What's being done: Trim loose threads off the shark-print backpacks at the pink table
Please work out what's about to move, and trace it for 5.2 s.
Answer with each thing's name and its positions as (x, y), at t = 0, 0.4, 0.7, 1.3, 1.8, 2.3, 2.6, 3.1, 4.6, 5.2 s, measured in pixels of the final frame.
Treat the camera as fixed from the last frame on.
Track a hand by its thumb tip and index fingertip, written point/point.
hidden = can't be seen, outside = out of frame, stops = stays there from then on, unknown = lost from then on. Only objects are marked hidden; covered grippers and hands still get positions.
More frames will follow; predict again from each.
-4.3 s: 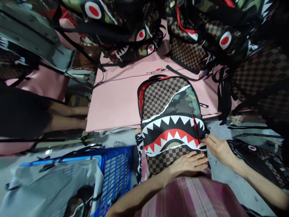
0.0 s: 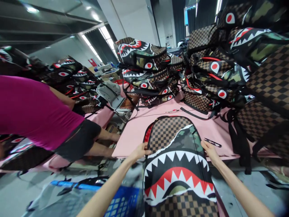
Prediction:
shark-print checkered and camouflage backpack: (177, 169) (172, 168) (170, 168) (173, 169) (178, 172) (178, 169) (181, 170) (180, 165) (238, 169) (207, 143)
small black thread snips: (213, 143) (213, 143) (213, 143) (213, 143) (211, 142) (216, 147) (214, 132) (200, 137) (223, 141) (219, 135)
left hand: (154, 152)/(153, 148) (151, 130)/(152, 129) (146, 162)/(152, 157) (165, 163)/(168, 160) (184, 156)/(187, 154) (172, 146)/(172, 140) (174, 152)/(175, 144) (172, 125)/(174, 124) unknown
right hand: (200, 141)/(202, 147) (187, 126)/(191, 132) (198, 143)/(198, 142) (207, 190)/(208, 192) (212, 141)/(212, 137) (216, 145)/(217, 151) (204, 135)/(207, 132) (196, 136)/(196, 139) (211, 152)/(225, 148) (213, 140)/(222, 133)

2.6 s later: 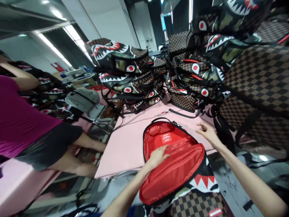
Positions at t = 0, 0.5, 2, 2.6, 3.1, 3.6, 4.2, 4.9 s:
shark-print checkered and camouflage backpack: (177, 172) (176, 167) (229, 159) (199, 140) (200, 153) (201, 146) (200, 138) (186, 141)
small black thread snips: (203, 128) (191, 134) (212, 135) (208, 130) (223, 130) (224, 119) outside (193, 122)
left hand: (168, 155)/(168, 146) (162, 127)/(165, 126) unknown
right hand: (195, 132)/(197, 129) (188, 134)/(188, 137) (205, 148)/(216, 141) (205, 136)/(211, 128) (213, 131)/(213, 122) (215, 120)/(217, 116) (259, 112)/(250, 104) (189, 117)/(174, 110)

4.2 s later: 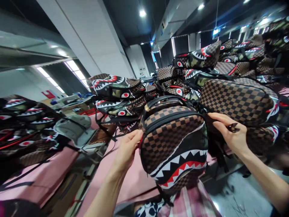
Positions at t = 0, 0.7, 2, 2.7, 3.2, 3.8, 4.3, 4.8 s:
shark-print checkered and camouflage backpack: (175, 148) (169, 153) (175, 195) (165, 216) (163, 212) (164, 206) (161, 207) (160, 208)
small black thread snips: (232, 128) (168, 137) (185, 160) outside outside hidden hidden hidden
left hand: (144, 132)/(141, 139) (150, 178)/(148, 186) (171, 160)/(174, 159) (162, 191)/(168, 157) outside/(162, 213) outside outside outside
right hand: (210, 125)/(206, 119) (165, 133)/(156, 129) (175, 163)/(172, 163) outside outside outside outside outside/(171, 214)

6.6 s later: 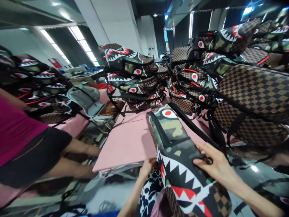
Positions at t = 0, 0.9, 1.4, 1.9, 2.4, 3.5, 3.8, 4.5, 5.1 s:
shark-print checkered and camouflage backpack: (185, 163) (166, 176) (168, 173) (171, 163) (173, 162) (168, 163) (169, 163) (173, 159) (173, 161)
small black thread snips: (205, 159) (170, 171) (172, 174) (186, 181) hidden hidden hidden (182, 186) (181, 180)
left hand: (149, 151)/(150, 152) (167, 157)/(176, 140) (170, 155)/(177, 139) (170, 186)/(167, 176) (168, 189)/(174, 191) (166, 178)/(175, 197) (170, 186)/(173, 187) (176, 184)/(179, 192) (176, 183)/(178, 192)
right hand: (196, 158)/(193, 142) (169, 176)/(166, 170) (171, 178)/(174, 178) (182, 181)/(184, 185) (187, 188)/(186, 192) (180, 191)/(180, 192) (183, 189)/(180, 189) (184, 177)/(192, 185) (184, 175)/(184, 174)

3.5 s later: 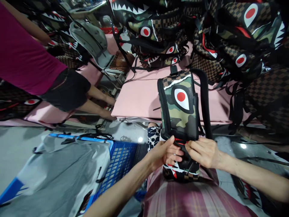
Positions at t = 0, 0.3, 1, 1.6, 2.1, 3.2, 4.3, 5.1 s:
shark-print checkered and camouflage backpack: (181, 125) (182, 125) (187, 123) (186, 124) (189, 127) (187, 127) (184, 127) (182, 128)
small black thread snips: hidden hidden (192, 147) (191, 142) (188, 143) (199, 162) (194, 142) (190, 136)
left hand: (176, 137)/(181, 152) (179, 143)/(181, 145) (185, 144)/(186, 150) (186, 143)/(186, 150) (188, 145)/(192, 153) (185, 140)/(175, 152) (178, 136)/(177, 139) (176, 132)/(176, 137)
right hand: (190, 150)/(188, 150) (193, 150)/(188, 148) (196, 141)/(203, 149) (197, 139)/(196, 138) (193, 142)/(191, 143) (208, 151)/(198, 153) (198, 143)/(197, 137) (192, 139)/(194, 136)

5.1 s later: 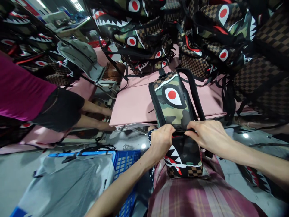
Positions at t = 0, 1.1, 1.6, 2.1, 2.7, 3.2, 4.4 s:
shark-print checkered and camouflage backpack: (177, 125) (172, 123) (171, 125) (171, 126) (170, 126) (172, 125) (166, 124)
small black thread snips: (185, 131) hidden (178, 124) (163, 126) hidden hidden (184, 123)
left hand: (172, 130)/(173, 134) (159, 136)/(163, 133) (159, 134)/(161, 129) (158, 132)/(158, 127) (158, 132)/(157, 127) (159, 129)/(159, 126) (146, 123)/(144, 123)
right hand: (187, 133)/(189, 130) (183, 135)/(175, 133) (179, 128)/(178, 116) (167, 122)/(168, 125) (166, 124)/(168, 126) (166, 122)/(169, 125) (178, 124)/(176, 122)

